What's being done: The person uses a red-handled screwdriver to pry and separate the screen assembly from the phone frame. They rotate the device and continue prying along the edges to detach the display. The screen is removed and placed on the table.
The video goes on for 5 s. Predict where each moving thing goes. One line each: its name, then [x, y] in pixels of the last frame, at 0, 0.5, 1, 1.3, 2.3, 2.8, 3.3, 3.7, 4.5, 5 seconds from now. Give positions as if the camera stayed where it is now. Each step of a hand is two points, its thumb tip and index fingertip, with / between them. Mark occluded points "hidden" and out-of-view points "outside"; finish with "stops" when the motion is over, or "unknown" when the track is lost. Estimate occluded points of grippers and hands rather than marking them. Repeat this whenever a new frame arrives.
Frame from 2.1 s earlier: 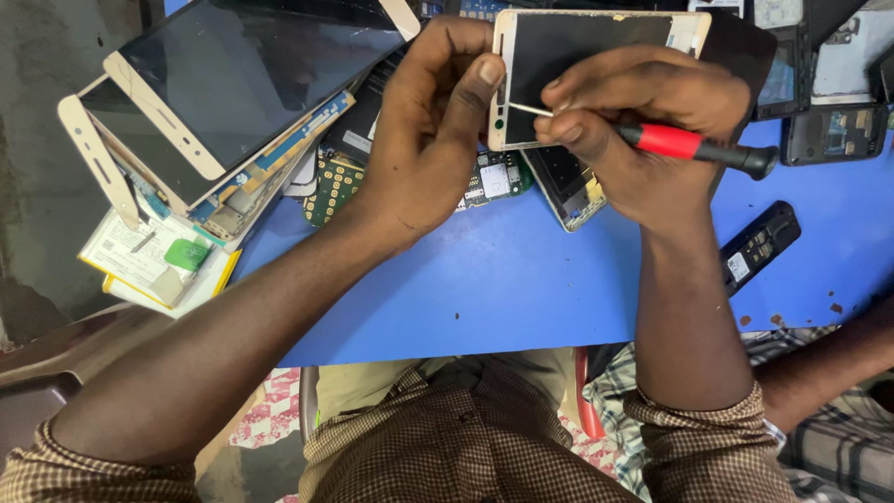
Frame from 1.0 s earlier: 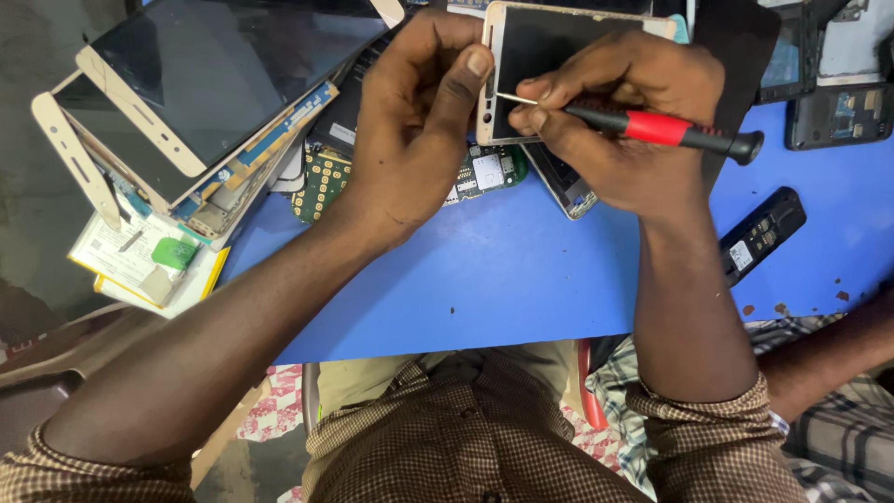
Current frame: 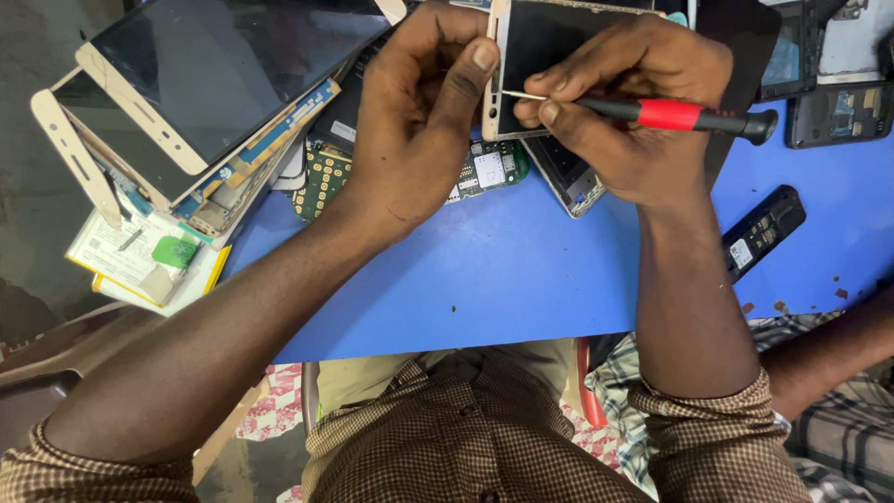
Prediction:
red and black screwdriver: [652, 112] [641, 116] [642, 114] [646, 114] [635, 126] [635, 122] [638, 120] [622, 137] [633, 134] [632, 135]
gold phone screen assembly: [578, 66] [571, 66] [570, 68] [572, 69] [568, 70] [566, 72] stops
right hand: [543, 88]/[572, 80] [536, 92]/[566, 87] [544, 88]/[570, 82] [543, 87]/[569, 84] [530, 98]/[558, 97] [532, 97]/[562, 92] [532, 97]/[563, 96] [528, 108]/[550, 110] [531, 105]/[560, 104] [533, 102]/[560, 106]

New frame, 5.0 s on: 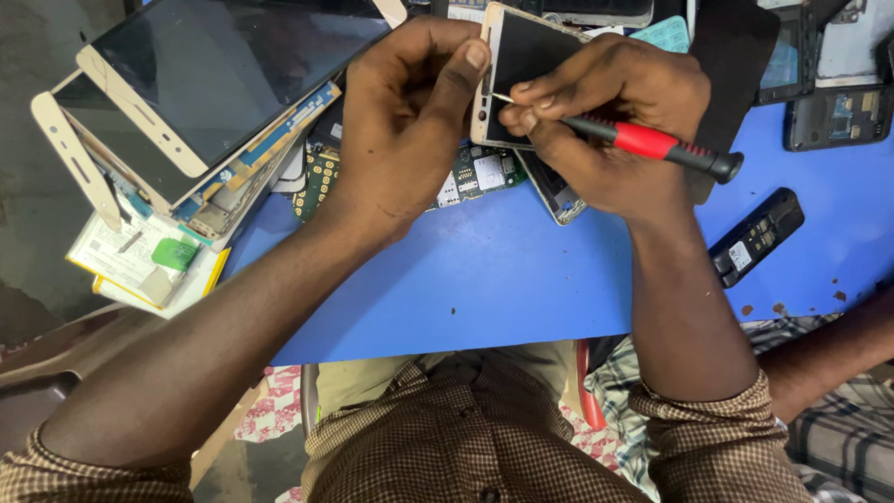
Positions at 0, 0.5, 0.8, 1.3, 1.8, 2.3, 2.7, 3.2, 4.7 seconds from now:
red and black screwdriver: [630, 136] [627, 135] [635, 127] [640, 124] [702, 150] outside [868, 11] [869, 106] [882, 25]
gold phone screen assembly: [563, 78] [563, 79] [563, 77] [567, 80] [575, 98] [617, 94] [633, 82] [631, 123] [644, 2]
left hand: [480, 52]/[493, 56] [480, 49]/[494, 54] [480, 49]/[494, 54] [483, 50]/[498, 58] [502, 70]/[512, 68] [517, 80]/[496, 56] [561, 214]/[562, 229] [467, 193]/[446, 158] [525, 94]/[576, 50]
right hand: [532, 103]/[559, 107] [532, 99]/[559, 107] [535, 98]/[566, 93] [543, 91]/[572, 86] [651, 107]/[635, 36] outside outside [773, 123]/[824, 67] outside

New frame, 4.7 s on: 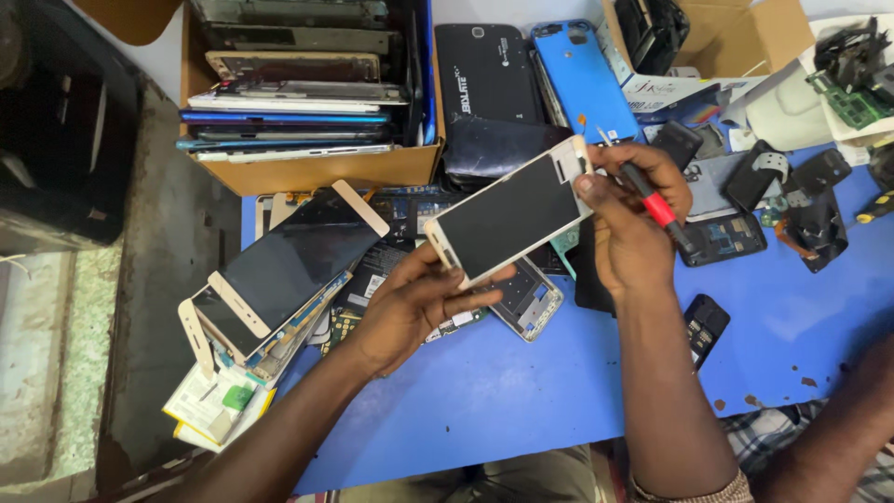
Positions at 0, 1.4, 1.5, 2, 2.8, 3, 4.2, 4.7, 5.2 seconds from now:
red and black screwdriver: [650, 198] [679, 202] [686, 201] [754, 217] [778, 236] [737, 212] [648, 203] [638, 203] [761, 207]
gold phone screen assembly: [513, 212] [532, 224] [541, 224] [602, 184] [644, 187] [590, 218] [502, 235] [493, 226] [486, 269]
silver phone mid-frame: [520, 293] [520, 293] [520, 293] [513, 278] [516, 264] [463, 204] [500, 241] [486, 218] [489, 228]
left hand: [457, 269]/[483, 241] [526, 404]/[542, 385] [523, 385]/[533, 366] [475, 273]/[467, 216] [457, 279]/[451, 260] [440, 251]/[415, 230] [428, 235]/[433, 217] [477, 281]/[470, 275] [504, 326]/[501, 307]
right hand: [583, 182]/[614, 151] [620, 196]/[633, 192] [628, 195]/[640, 184] [691, 177]/[712, 180] [730, 177]/[739, 180] [678, 185]/[700, 178] [572, 208]/[602, 189] [564, 192]/[597, 193] [732, 138]/[746, 167]

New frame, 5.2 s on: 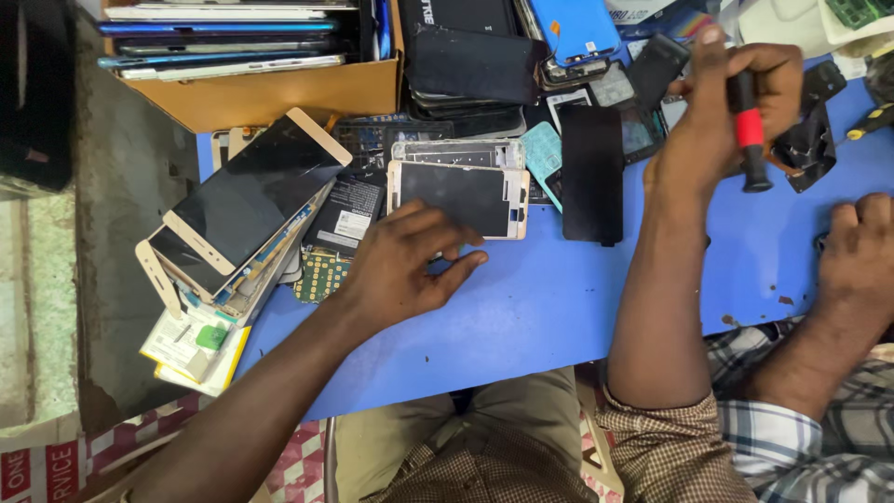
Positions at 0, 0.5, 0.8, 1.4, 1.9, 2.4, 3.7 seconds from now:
red and black screwdriver: [747, 115] [539, 133] [589, 118] [567, 141] [584, 139] [646, 139] [593, 136]
black glass display panel: [474, 64] [466, 63] [507, 47] [494, 71] [479, 86] [508, 81] [523, 69]
left hand: [477, 259]/[473, 240] [484, 279]/[482, 263] [487, 288]/[484, 279] [506, 318]/[501, 310] [487, 289]/[475, 280] [537, 349]/[524, 343] [505, 360]/[500, 352]
right hand: [718, 36]/[733, 70] [506, 122]/[513, 93] [575, 66]/[573, 64] [538, 125]/[547, 110] [553, 108]/[562, 99] [634, 75]/[648, 79] [577, 92]/[590, 88]

